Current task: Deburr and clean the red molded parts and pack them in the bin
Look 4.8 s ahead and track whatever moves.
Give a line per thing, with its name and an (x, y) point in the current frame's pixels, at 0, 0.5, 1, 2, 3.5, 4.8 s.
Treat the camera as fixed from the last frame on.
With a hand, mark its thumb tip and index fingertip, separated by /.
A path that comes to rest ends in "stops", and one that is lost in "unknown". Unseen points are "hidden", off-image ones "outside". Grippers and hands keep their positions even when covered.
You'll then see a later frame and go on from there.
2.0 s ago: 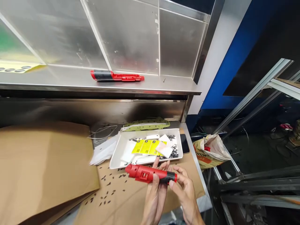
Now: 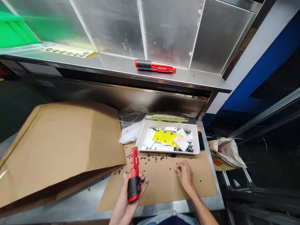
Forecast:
red and black molded housing: (134, 175) (168, 170) (173, 176) (179, 182) stops
metal nail clippers: (178, 170) (192, 192) (180, 209) (196, 214) (191, 213) (201, 212)
left hand: (131, 176)/(139, 172) (165, 170)/(169, 159) (168, 175)/(169, 165) (174, 177)/(179, 166) (177, 179)/(181, 166) (176, 178)/(182, 165)
right hand: (178, 169)/(176, 169) (193, 200)/(198, 186) (186, 213)/(187, 213) outside/(205, 221) (192, 221)/(195, 223) (202, 222)/(206, 223)

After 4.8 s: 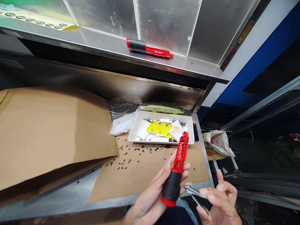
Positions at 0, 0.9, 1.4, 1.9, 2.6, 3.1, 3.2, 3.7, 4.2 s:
red and black molded housing: (177, 169) (174, 164) (141, 156) (162, 163) (187, 165) (187, 167) (187, 169) (189, 169) (187, 170)
metal nail clippers: (195, 195) (212, 176) (175, 161) stops
pink-stained white sponge pad: (176, 133) (176, 133) (176, 133) (190, 134) (197, 152) (198, 153) (196, 156) (194, 159) (196, 160)
left hand: (173, 165)/(178, 154) (169, 158)/(175, 152) (142, 157)/(138, 151) (162, 165)/(161, 162) (183, 164)/(187, 166) (182, 165)/(187, 172) (184, 165)/(186, 173) (188, 164)/(188, 173) (184, 165)/(187, 171)
right hand: (197, 204)/(201, 204) (213, 182)/(219, 171) (178, 150)/(178, 148) (190, 137)/(190, 129) (196, 156)/(195, 149) (196, 162)/(192, 155) (195, 164)/(191, 156) (194, 166)/(190, 158) (195, 165)/(193, 156)

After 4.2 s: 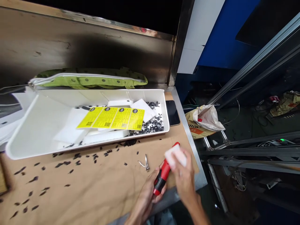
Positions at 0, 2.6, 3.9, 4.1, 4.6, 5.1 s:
red and black molded housing: (165, 170) (163, 164) (171, 163) stops
pink-stained white sponge pad: (175, 156) (178, 135) (187, 160) (185, 156) (185, 165) (184, 155)
left hand: (160, 164)/(166, 171) (161, 163)/(162, 173) (167, 165)/(170, 158) stops
right hand: (175, 162)/(171, 150) (174, 149)/(173, 141) (185, 167)/(184, 155) (184, 164)/(182, 153) (183, 162)/(180, 152) (183, 161)/(179, 152)

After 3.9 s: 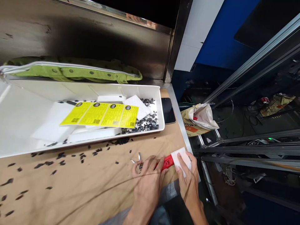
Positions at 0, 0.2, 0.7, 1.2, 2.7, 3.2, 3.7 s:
pink-stained white sponge pad: (181, 160) (180, 156) (179, 164) (178, 155) (179, 155) (179, 165) (181, 152)
right hand: (179, 167)/(178, 154) (179, 163)/(176, 152) (177, 162)/(175, 152) (178, 161)/(174, 152) (178, 161)/(175, 152) stops

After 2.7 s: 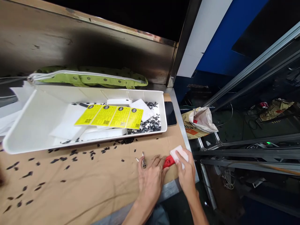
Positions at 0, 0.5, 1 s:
pink-stained white sponge pad: (179, 156) (179, 165) (181, 153)

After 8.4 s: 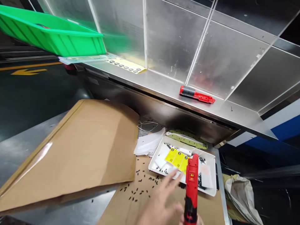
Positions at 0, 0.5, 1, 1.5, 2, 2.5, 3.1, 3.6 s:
red and black molded housing: hidden hidden (195, 172) (202, 190) (202, 193) (192, 195) (194, 187) (185, 201)
white foam sleeve: hidden (150, 141) (162, 146) (173, 160) (175, 166) (179, 169) (191, 182) (184, 193)
left hand: (180, 197)/(179, 173) (145, 138)/(143, 138) (164, 146)/(164, 144) (181, 171)/(181, 173) (185, 176)/(185, 181) (186, 181)/(186, 186) (188, 204)/(180, 190) (182, 191)/(186, 195)

